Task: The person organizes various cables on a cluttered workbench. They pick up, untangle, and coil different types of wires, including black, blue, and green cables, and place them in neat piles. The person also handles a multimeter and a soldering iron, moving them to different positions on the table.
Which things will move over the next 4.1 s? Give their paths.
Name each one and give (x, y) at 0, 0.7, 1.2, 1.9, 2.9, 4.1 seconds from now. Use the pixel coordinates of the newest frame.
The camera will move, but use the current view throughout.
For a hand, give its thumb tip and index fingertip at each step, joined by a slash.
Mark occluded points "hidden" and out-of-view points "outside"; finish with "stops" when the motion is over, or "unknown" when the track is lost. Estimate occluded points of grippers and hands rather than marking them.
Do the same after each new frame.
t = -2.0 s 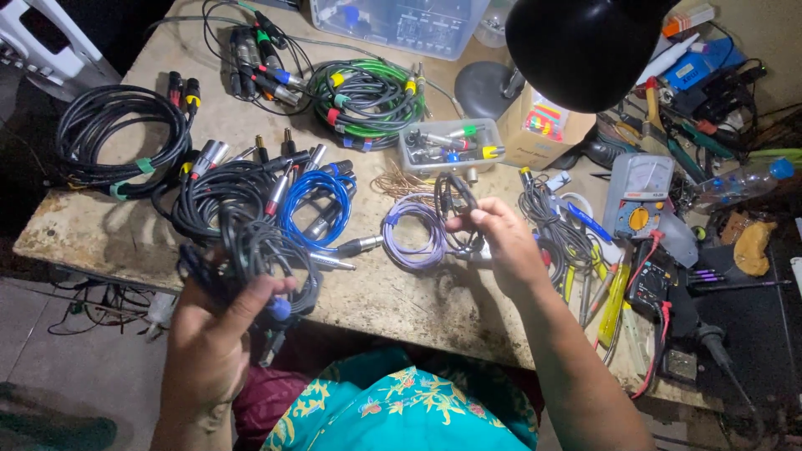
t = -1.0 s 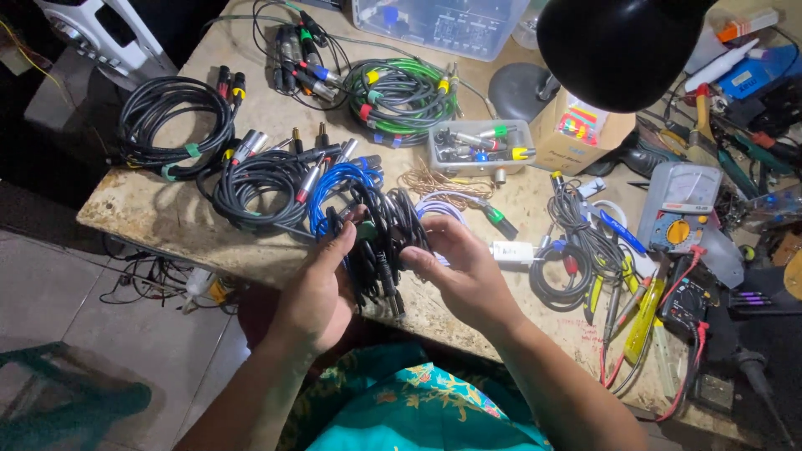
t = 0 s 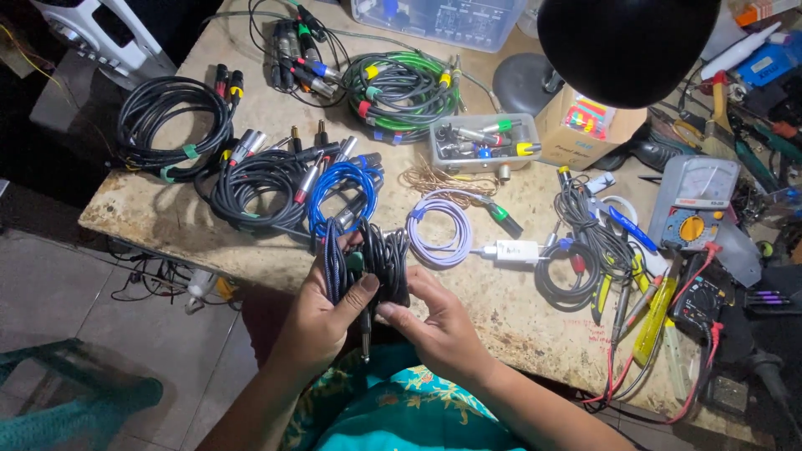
bundle of dark coiled cables: (353, 263) (295, 266) (292, 258) (409, 225) (609, 220) (442, 205)
lavender coiled cable: (440, 232) (440, 232) (454, 214) (467, 225) (643, 199) (485, 196)
left hand: (372, 280)/(360, 238) (319, 287)/(300, 241) (300, 271)/(296, 226) (440, 247)/(422, 200) (449, 242)/(454, 217) (433, 196)/(430, 233)
right hand: (382, 307)/(372, 282) (396, 293)/(398, 281) (453, 234)/(453, 234) (438, 247)/(432, 225) (594, 218)/(604, 209) (448, 232)/(445, 200)

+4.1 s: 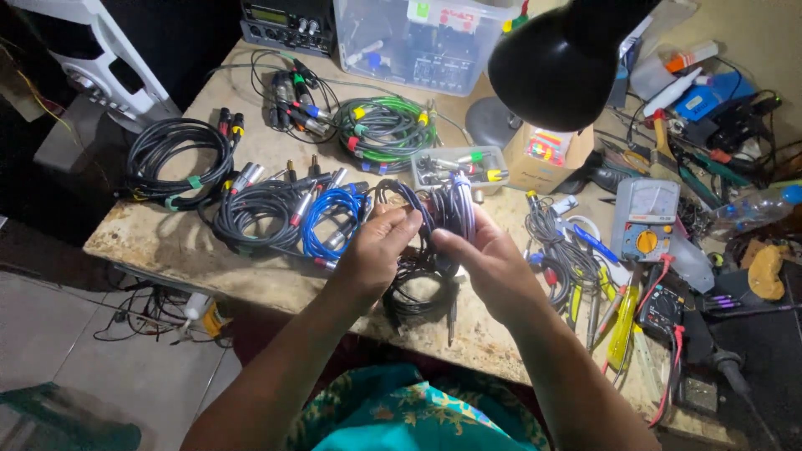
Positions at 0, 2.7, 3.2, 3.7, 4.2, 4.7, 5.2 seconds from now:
bundle of dark coiled cables: (426, 219) hidden (405, 40) hidden hidden hidden hidden
black jack cable with green tie: (424, 291) (424, 291) (424, 291) (424, 291) (435, 281) (510, 266) (497, 326)
black coiled USB cable: hidden hidden hidden (417, 297) (417, 297) (438, 276) (443, 269)
right hand: (431, 240)/(428, 214) (384, 7)/(417, 8) (405, 35)/(413, 31) unknown

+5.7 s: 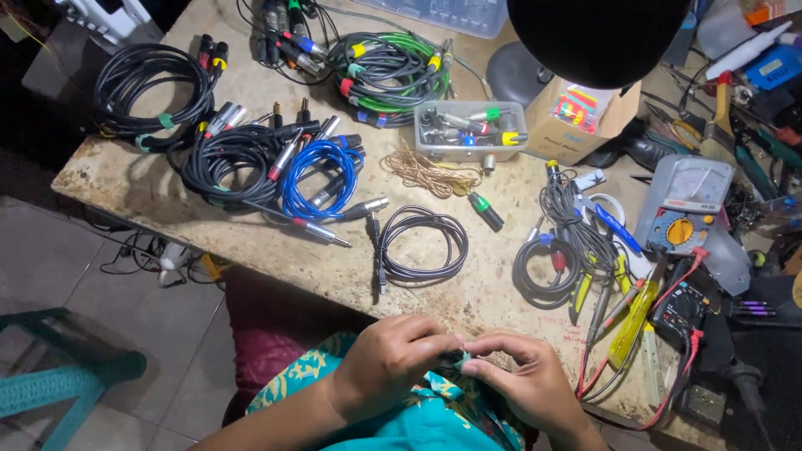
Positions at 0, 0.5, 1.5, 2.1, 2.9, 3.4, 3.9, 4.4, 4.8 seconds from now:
black jack cable with green tie: (451, 366) (349, 336) (360, 248) (367, 244) (465, 326) (478, 347) (479, 355) (464, 352) (448, 337)
left hand: (446, 353)/(462, 342) (351, 314)/(355, 288) (365, 261)/(375, 239) (379, 256)/(378, 230) (457, 293)/(457, 273) (480, 328)/(487, 310) (479, 348)/(482, 332) (455, 345)/(461, 344) (440, 339)/(457, 317)
right hand: (464, 369)/(465, 357) (366, 262)/(399, 258) outside (406, 254)/(401, 234) (472, 321)/(471, 323) (466, 337)/(484, 345) (485, 351)/(484, 319) (469, 354)/(479, 351) (457, 356)/(452, 356)

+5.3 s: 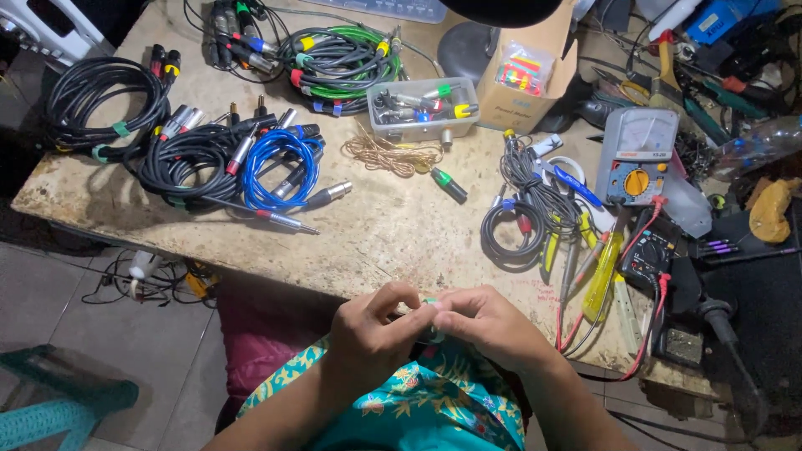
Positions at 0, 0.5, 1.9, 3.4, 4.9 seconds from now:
black jack cable with green tie: (429, 323) (430, 327) (410, 314) (550, 366) (372, 370)
left hand: (421, 306)/(440, 301) (429, 293)/(435, 295) (350, 332)/(353, 312) (509, 371)/(550, 357) (129, 152)/(126, 174)
right hand: (433, 318)/(428, 332) (449, 324)/(449, 314) (556, 374)/(545, 360) (553, 411)/(533, 385) outside/(578, 449)

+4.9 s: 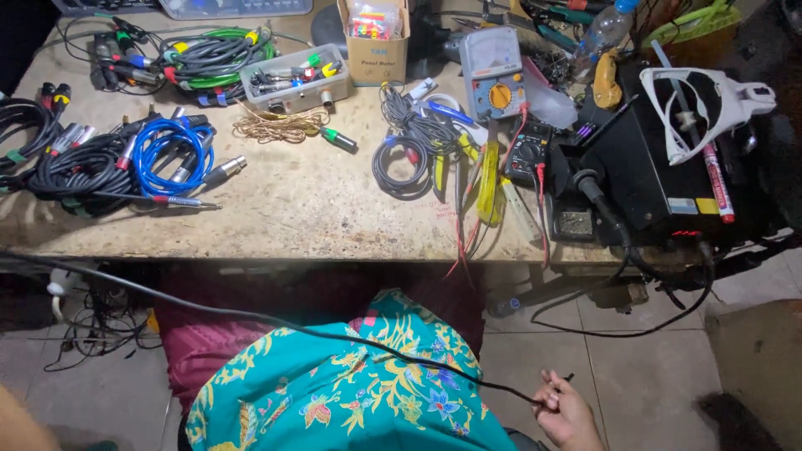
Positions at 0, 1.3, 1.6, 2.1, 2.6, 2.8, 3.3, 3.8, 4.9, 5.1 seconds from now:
black jack cable with green tie: (301, 328) (357, 236) (328, 241) (263, 247) (267, 245) (339, 212) (382, 214) (423, 195) (197, 238) (193, 244)
black coiled cable with red-banded connector: (403, 165) (406, 172) (364, 171) (281, 193) (276, 188) stops
yellow utility knife: (489, 179) (455, 171) (453, 175) (437, 164) (377, 132) (382, 154) (382, 154) hidden hidden hidden
grey analog multimeter with test leads: (494, 75) (494, 75) (494, 75) (494, 75) (494, 75) (483, 66) (540, 24) (522, 125) (389, 131) (389, 131)
thin grey bundled cable: (419, 123) (419, 123) (419, 123) (419, 123) (375, 105) (376, 107) (376, 107) (425, 86) (399, 78) (401, 79)
blue-handled cutters: (449, 113) (449, 113) (449, 113) (449, 113) (449, 113) (449, 113) (449, 113) (433, 61) (419, 55) (425, 56)
yellow-handled pliers: (454, 158) (454, 158) (454, 158) (454, 158) (435, 128) (427, 133) stops
black and green connector: (338, 139) (338, 139) (319, 130) (315, 141) stops
left hand: outside (393, 175)/(372, 147) (344, 154)/(339, 144) (262, 179)/(258, 165) (317, 178)/(299, 171) (373, 156)/(352, 149) (392, 140)/(349, 116) (451, 122)/(408, 95) (176, 176)/(192, 155) (168, 181)/(186, 161)
right hand: (555, 372)/(543, 372) (456, 184)/(461, 162) (435, 190)/(467, 174) (437, 179)/(442, 181) (376, 154)/(396, 144) (434, 88)/(473, 59) outside (495, 67)/(562, 54) (463, 112)/(420, 68) (439, 106)/(417, 65)

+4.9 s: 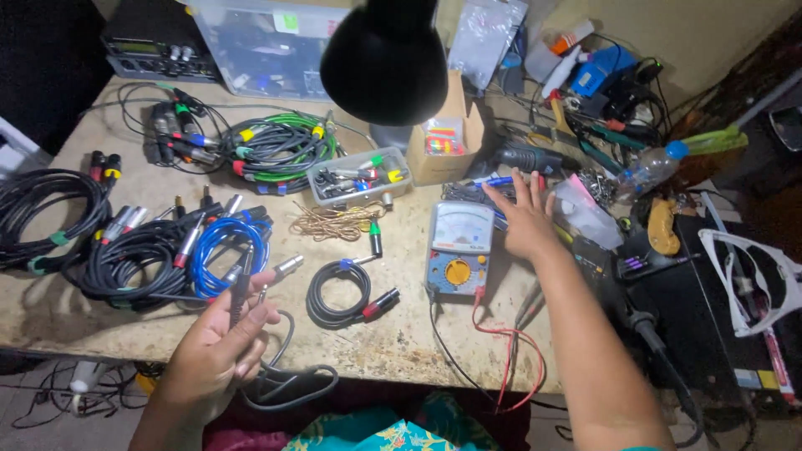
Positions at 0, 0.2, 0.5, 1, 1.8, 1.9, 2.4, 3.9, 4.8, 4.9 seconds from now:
black jack cable with green tie: (278, 373) (272, 379) (271, 385) (263, 351) (281, 330) (277, 335) (274, 342) (287, 352) stops
small open cardboard box: (445, 140) (445, 140) (445, 140) (446, 146) (456, 150) (465, 147) (485, 124) stops
thin grey bundled cable: (466, 193) (465, 190) (475, 175) (478, 184) (484, 199) (484, 199) (475, 194) (515, 177) (514, 179) (516, 166)
blue-handled cutters: (495, 182) (490, 179) (494, 166) hidden hidden hidden hidden (513, 150) (521, 157) (525, 150)
left hand: (266, 307)/(274, 273) (257, 311)/(266, 278) (253, 323)/(265, 289) (264, 343)/(273, 312) (292, 333)/(303, 310) (288, 333)/(300, 309) (280, 336)/(292, 312) (292, 341)/(306, 315) (283, 347)/(298, 322) (284, 349)/(299, 323)
right hand: (525, 232)/(486, 184) (498, 219)/(480, 178) (485, 193)/(495, 164) (451, 180)/(462, 128) (446, 176)/(468, 150) (456, 169)/(480, 150) (474, 193)/(517, 123) (507, 199)/(536, 157) (501, 200)/(526, 168) (508, 191)/(528, 164)

